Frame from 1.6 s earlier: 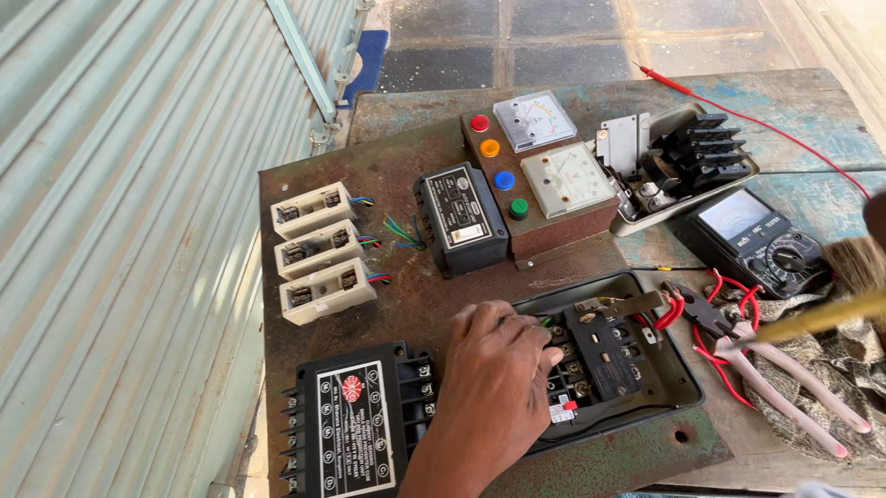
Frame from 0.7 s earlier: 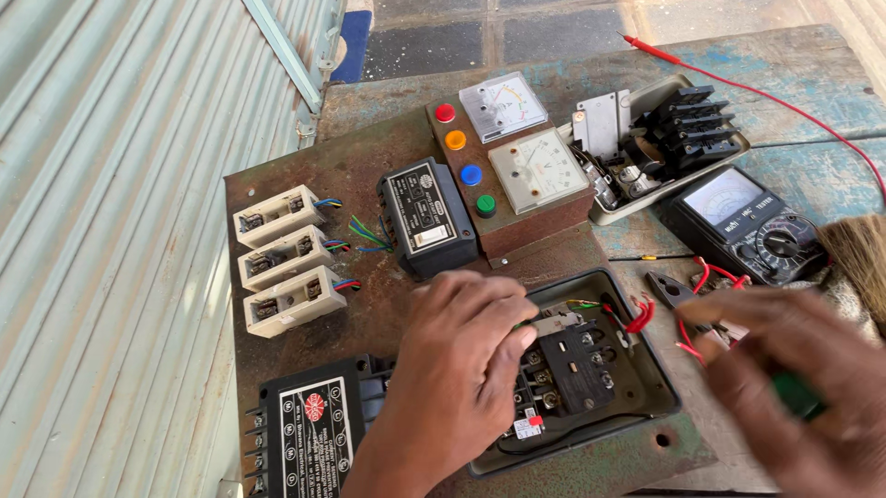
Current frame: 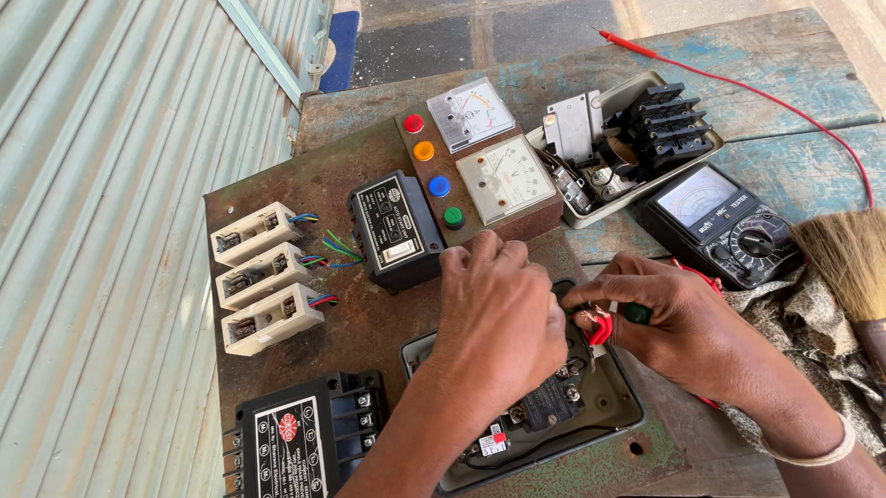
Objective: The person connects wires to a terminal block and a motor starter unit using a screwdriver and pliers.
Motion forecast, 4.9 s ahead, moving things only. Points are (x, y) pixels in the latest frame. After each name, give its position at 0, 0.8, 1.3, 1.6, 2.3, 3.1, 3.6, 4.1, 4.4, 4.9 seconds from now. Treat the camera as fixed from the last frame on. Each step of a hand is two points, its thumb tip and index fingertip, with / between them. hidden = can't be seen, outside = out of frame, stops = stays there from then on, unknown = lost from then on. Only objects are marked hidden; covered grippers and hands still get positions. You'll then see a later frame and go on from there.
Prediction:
green-handled screwdriver with yellow shaft: (634, 311) (601, 297) (599, 305) (605, 303) hidden hidden hidden hidden hidden hidden
left hand: (546, 319)/(534, 308) (543, 312)/(526, 310) (547, 305)/(533, 308) (542, 306)/(531, 313) (546, 316)/(536, 320) (536, 309)/(520, 311) (538, 305)/(522, 309) (541, 301)/(523, 307) (540, 300)/(526, 302) (531, 298)/(544, 296)
right hand: (596, 335)/(565, 299) (558, 323)/(546, 311) (562, 327)/(545, 311) (559, 330)/(541, 307) (572, 329)/(541, 311) (605, 333)/(571, 317) (589, 332)/(565, 318) (591, 332)/(542, 314) (576, 331)/(539, 310) (593, 321)/(538, 301)

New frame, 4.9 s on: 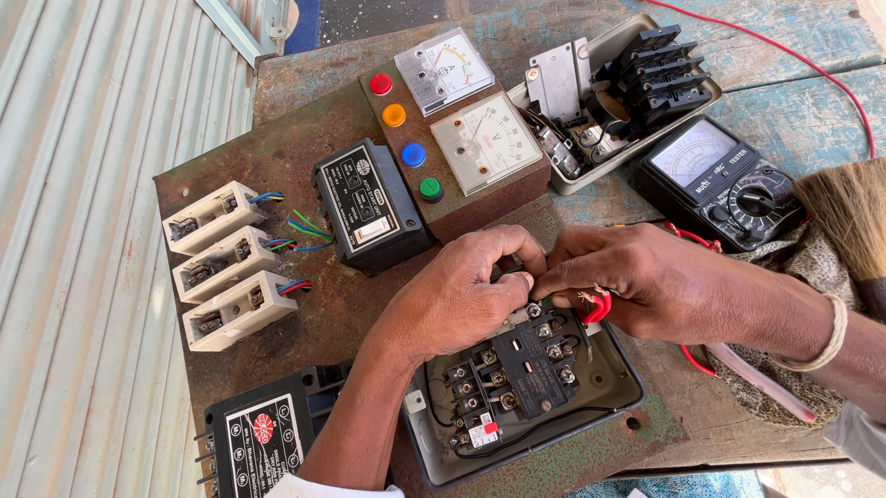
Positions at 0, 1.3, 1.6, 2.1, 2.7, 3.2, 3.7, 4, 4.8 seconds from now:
green-handled screwdriver with yellow shaft: hidden (720, 266) (815, 309) (664, 229) (537, 295) (508, 328) (454, 379) (545, 314) (536, 331)
left hand: (520, 285)/(534, 281) (532, 298)/(554, 306) (530, 300)/(548, 312) (551, 292)/(554, 305) (539, 297)/(540, 315) (542, 301)/(554, 305) (540, 303)/(544, 319) (541, 294)/(546, 311) (538, 277)/(559, 299)
right hand: (588, 307)/(527, 288) (655, 277)/(616, 239) (698, 234)/(669, 204) outside/(784, 125) outside/(646, 249) unknown

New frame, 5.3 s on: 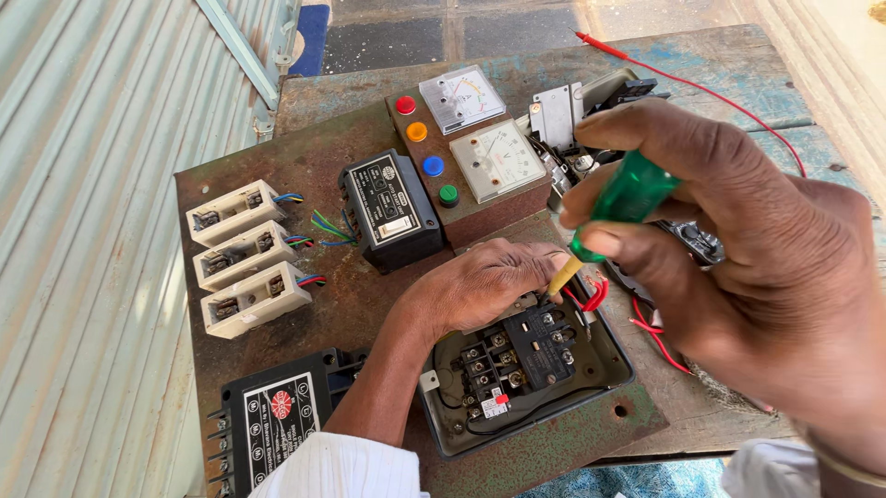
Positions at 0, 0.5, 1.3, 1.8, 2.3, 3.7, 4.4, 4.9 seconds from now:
green-handled screwdriver with yellow shaft: (595, 238) (613, 223) (609, 217) (617, 217) (602, 235) (595, 242) (612, 207) (616, 214)
left hand: (563, 269)/(563, 294) (558, 260)/(573, 278) (561, 265)/(571, 284) (561, 269)/(573, 278) (560, 265)/(570, 276) (558, 264)/(569, 272) (568, 292)/(576, 283) (573, 304)/(572, 288)
right hand: (592, 235)/(609, 127) (584, 222)/(624, 117) (576, 237)/(641, 115) (586, 230)/(627, 122) (601, 248)/(615, 145) (598, 246)/(594, 146) (591, 185)/(647, 69) (665, 121)/(610, 123)

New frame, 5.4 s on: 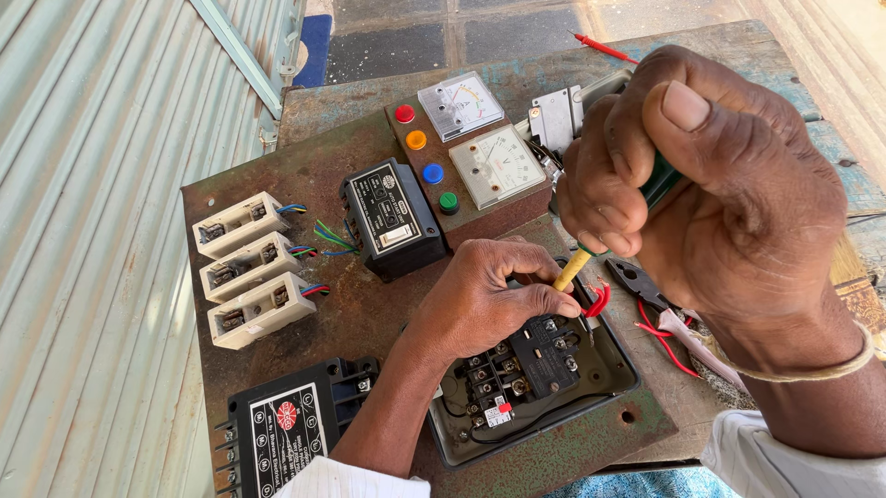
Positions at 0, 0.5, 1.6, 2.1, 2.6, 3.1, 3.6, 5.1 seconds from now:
green-handled screwdriver with yellow shaft: (598, 242) (582, 250) (560, 260) (556, 268) (539, 274) (526, 272) (565, 203) (560, 246)
left hand: (575, 312)/(571, 297) (575, 308)/(572, 296) (573, 306)/(575, 288) (586, 299)/(574, 286) (568, 298)/(570, 287) (563, 290)/(563, 289) (569, 288)/(574, 279) (558, 302)/(573, 286)
right hand: (694, 89)/(643, 176) (671, 100)/(629, 185) (598, 89)/(622, 211) (637, 111)/(653, 189) (585, 136)/(621, 204) (563, 142)/(599, 214) (601, 50)/(561, 156) (543, 136)/(561, 233)

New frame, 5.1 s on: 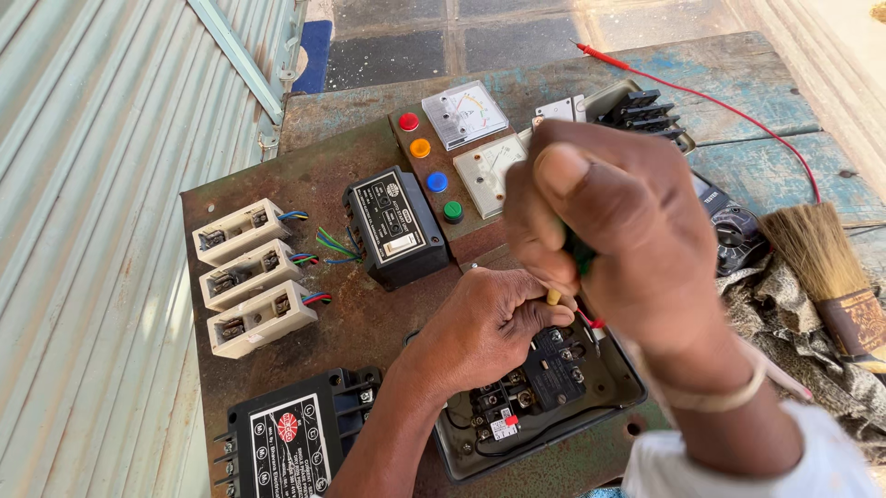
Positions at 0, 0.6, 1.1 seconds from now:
green-handled screwdriver with yellow shaft: (574, 259) (560, 261) (546, 274)
left hand: (564, 310)/(578, 295) (581, 300)/(571, 298) (575, 303)/(580, 288)
right hand: (559, 150)/(574, 244) (560, 117)/(595, 200) (575, 140)/(595, 223)

